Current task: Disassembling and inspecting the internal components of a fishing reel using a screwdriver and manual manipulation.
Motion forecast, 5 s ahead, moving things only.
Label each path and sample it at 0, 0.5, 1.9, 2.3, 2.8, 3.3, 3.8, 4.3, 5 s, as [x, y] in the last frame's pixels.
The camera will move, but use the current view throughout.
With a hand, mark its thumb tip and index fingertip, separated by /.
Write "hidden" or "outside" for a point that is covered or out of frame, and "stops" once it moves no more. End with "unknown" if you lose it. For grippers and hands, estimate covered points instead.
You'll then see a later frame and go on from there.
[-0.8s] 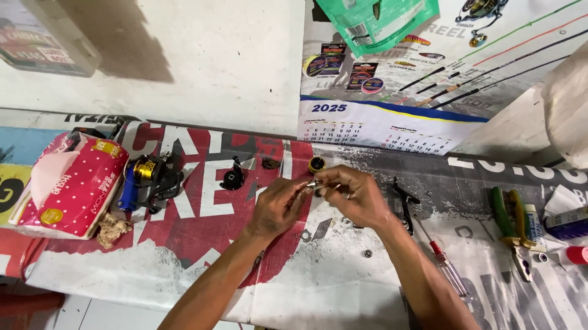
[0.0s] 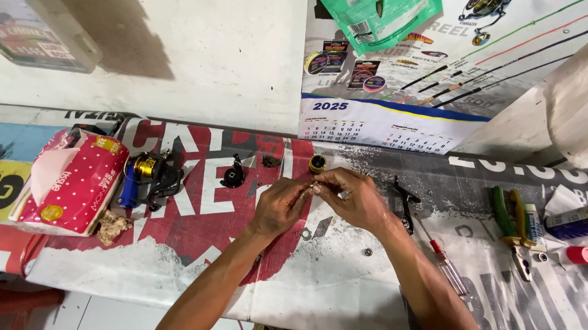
small metal pinion gear shaft: [311, 186] [266, 158] [313, 193] [335, 213] [332, 216] [333, 220] [333, 220] [334, 222] [336, 224]
small steel ball bearing: [367, 251] [367, 251] hidden [349, 216] [342, 221] [340, 224] [344, 225] stops
left hand: [306, 191]/[307, 186] [264, 162]/[268, 161] [314, 197]/[315, 192] [330, 216]/[333, 210] [329, 214]/[334, 210] [329, 215]/[340, 215] [331, 221]/[336, 219] [331, 220]/[330, 217] [336, 221]/[331, 223]
right hand: [317, 186]/[316, 180] [320, 208]/[312, 198] [370, 260]/[373, 257] [348, 217]/[348, 212] [346, 219]/[342, 210] [342, 220]/[339, 211] [338, 224]/[337, 217] [332, 227]/[336, 214] [336, 228]/[340, 217]

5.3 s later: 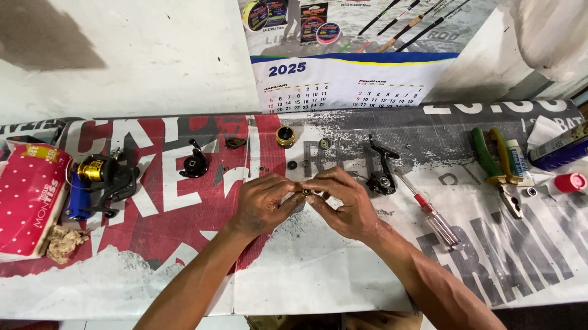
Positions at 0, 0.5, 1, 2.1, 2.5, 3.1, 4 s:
small steel ball bearing: [307, 192] [310, 187] [307, 188] [309, 187] [310, 186] [310, 184] [320, 184]
left hand: [301, 190]/[296, 193] [297, 185]/[294, 189] [298, 188]/[297, 186] [298, 188]/[299, 182] stops
right hand: [307, 193]/[302, 183] [310, 188]/[305, 177] [306, 192]/[304, 181] [311, 189]/[308, 179] [309, 190]/[308, 179] [313, 188]/[310, 179] [327, 188]/[326, 182]

